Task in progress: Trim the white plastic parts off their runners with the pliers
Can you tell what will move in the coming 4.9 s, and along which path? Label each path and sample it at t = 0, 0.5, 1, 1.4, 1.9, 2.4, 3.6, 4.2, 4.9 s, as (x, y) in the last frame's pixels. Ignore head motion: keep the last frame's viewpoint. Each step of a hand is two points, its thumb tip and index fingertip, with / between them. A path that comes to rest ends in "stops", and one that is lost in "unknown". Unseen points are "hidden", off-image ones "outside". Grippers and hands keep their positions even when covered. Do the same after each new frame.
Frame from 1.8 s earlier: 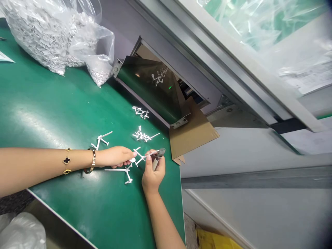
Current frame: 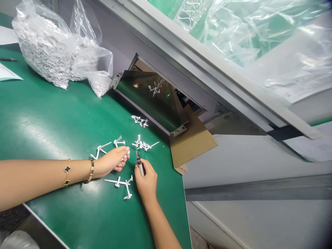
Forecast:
small cutting pliers: (140, 163) (144, 163) (148, 161) (151, 160) (149, 145) (144, 170) (142, 163) (140, 163) (148, 166)
white plastic runner: (147, 147) (147, 147) (147, 147) (147, 147) (147, 142) (145, 153) (135, 138) (135, 145) (142, 152)
handful of small white plastic parts: (125, 156) (127, 162) (130, 169) (133, 175) (121, 159) (126, 157) hidden hidden (122, 154)
left hand: (130, 147)/(128, 156) (138, 164)/(123, 165) (119, 188)/(114, 185) (135, 173)/(128, 176) (128, 153)/(130, 157) (136, 148)/(130, 156) (136, 149)/(132, 152) (136, 153)/(131, 156) (129, 149)/(129, 152)
right hand: (139, 165)/(135, 164) (141, 164)/(139, 163) (145, 162)/(143, 159) (147, 159)/(147, 156) (146, 147)/(145, 143) (144, 168)/(140, 165) (142, 167)/(139, 159) (140, 167)/(137, 159) (146, 167)/(143, 163)

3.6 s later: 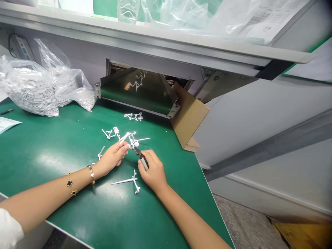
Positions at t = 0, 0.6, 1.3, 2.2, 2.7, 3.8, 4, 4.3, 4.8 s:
white plastic runner: (126, 136) (129, 143) (137, 146) (133, 146) (133, 144) (135, 141) (135, 142) (134, 143) (134, 145)
left hand: (129, 145)/(129, 150) (131, 150)/(129, 154) (125, 148)/(126, 151) (125, 143)/(123, 151) (125, 141)/(121, 151) (129, 147)/(127, 156) (128, 147)/(124, 156) stops
right hand: (142, 160)/(138, 154) (141, 161)/(136, 155) (145, 159)/(142, 156) (140, 155)/(138, 150) (150, 159)/(144, 153) (141, 162)/(137, 156) stops

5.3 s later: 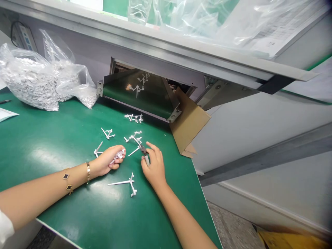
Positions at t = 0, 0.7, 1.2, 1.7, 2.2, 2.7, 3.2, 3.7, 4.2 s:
small cutting pliers: (145, 154) (138, 156) (144, 156) (139, 158) (139, 159) (139, 159) (139, 158) (138, 160) (146, 153)
white plastic runner: (137, 147) (134, 159) (133, 159) (138, 158) (138, 160) (138, 160) (139, 159) (139, 161) (121, 175)
handful of small white plastic parts: (119, 156) (119, 150) (121, 154) (124, 158) (124, 161) (124, 161) (125, 161) (125, 161) (117, 153)
left hand: (124, 150)/(123, 153) (127, 149)/(123, 155) (129, 150)/(123, 157) (129, 147)/(128, 155) (130, 149)/(130, 157) (129, 150)/(129, 157) (130, 151)/(129, 157) (129, 150)/(129, 158) (121, 147)/(124, 148)
right hand: (145, 157)/(142, 151) (138, 160)/(135, 156) (140, 160)/(138, 155) (138, 161)/(135, 157) (137, 163)/(134, 158) (138, 162)/(135, 157) (138, 162)/(134, 158) (138, 162)/(133, 159) (144, 156)/(143, 151)

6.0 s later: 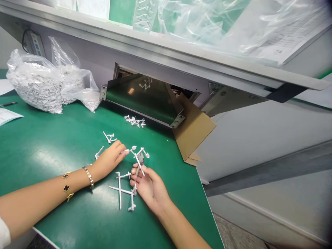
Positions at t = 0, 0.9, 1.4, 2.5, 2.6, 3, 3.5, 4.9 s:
small cutting pliers: (141, 163) (140, 166) (142, 170) (157, 156) (166, 156) (149, 170) (153, 173) (142, 165)
white plastic runner: (120, 184) (120, 184) (120, 184) (120, 184) (120, 184) (120, 184) (121, 188) (127, 206)
white plastic runner: (137, 156) (142, 164) (142, 167) (137, 169) (137, 169) (135, 171) (138, 177) (129, 148)
white plastic runner: (130, 193) (130, 193) (130, 193) (130, 193) (130, 193) (130, 193) (130, 194) (139, 224)
handful of small white plastic parts: hidden hidden hidden (119, 156) (119, 156) (120, 154) (123, 166) hidden
left hand: (127, 151)/(125, 154) (131, 154)/(129, 159) (131, 156)/(130, 160) (124, 150)/(127, 152) (123, 148)/(126, 152) (130, 156)/(130, 155) (131, 169)/(134, 168) (131, 155)/(131, 155)
right hand: (141, 166)/(136, 165) (138, 169)/(135, 167) (139, 170)/(134, 166) (153, 159)/(153, 159) (156, 159)/(156, 158) (145, 167)/(143, 169) (146, 167)/(145, 171) (140, 166)/(138, 163)

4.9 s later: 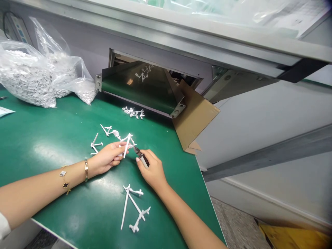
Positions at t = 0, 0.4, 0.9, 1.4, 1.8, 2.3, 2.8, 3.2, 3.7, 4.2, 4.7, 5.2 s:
small cutting pliers: (141, 156) (141, 157) (142, 156) (144, 134) (138, 126) (140, 141) (138, 157) (140, 158) (140, 160) (140, 162) (145, 157) (147, 154)
white plastic runner: (127, 140) (132, 144) (133, 137) (137, 130) (134, 127) (136, 138) (135, 152) (134, 140) (137, 142) (137, 145) (137, 142) (137, 142)
handful of small white plastic parts: hidden hidden (120, 149) (115, 144) (115, 143) (114, 148) (118, 162) (119, 157) (121, 161) (120, 165) (122, 159) (125, 167)
left hand: (129, 147)/(129, 147) (130, 148)/(131, 148) (131, 149)/(130, 151) (117, 135)/(119, 140) (118, 137)/(119, 137) (119, 138)/(117, 142) (131, 150)/(124, 160) (127, 143)/(124, 154) (130, 146)/(127, 158) (130, 148)/(125, 160) (128, 147)/(125, 158) (135, 156)/(130, 165)
right hand: (139, 158)/(137, 154) (142, 160)/(136, 156) (142, 159)/(139, 157) (143, 139)/(143, 134) (140, 132)/(139, 128) (142, 145)/(139, 142) (144, 156)/(141, 155) (143, 162)/(141, 155) (141, 163)/(139, 157) (143, 163)/(138, 159) (145, 160)/(142, 157) (133, 161)/(129, 155)

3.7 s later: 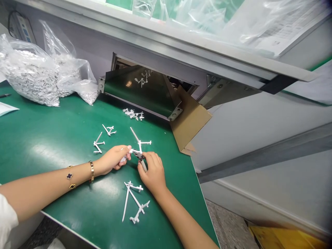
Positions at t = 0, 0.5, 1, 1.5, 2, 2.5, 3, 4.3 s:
small cutting pliers: (141, 158) (140, 161) (145, 156) (148, 152) (143, 154) (138, 148) (139, 152) (146, 151)
handful of small white plastic parts: (123, 159) (122, 162) (124, 157) (127, 164) (124, 155) (122, 149) stops
left hand: (132, 146)/(129, 157) (132, 147)/(127, 159) (131, 147)/(126, 157) (137, 154)/(131, 163) (124, 147)/(130, 150) (119, 141)/(124, 141) (118, 140)/(124, 139) (122, 141)/(129, 138)
right hand: (142, 162)/(139, 156) (143, 162)/(139, 158) (145, 159)/(142, 156) (135, 159)/(131, 153) (148, 148)/(146, 149) (132, 147)/(130, 148) (148, 146)/(151, 148) (124, 156)/(121, 151)

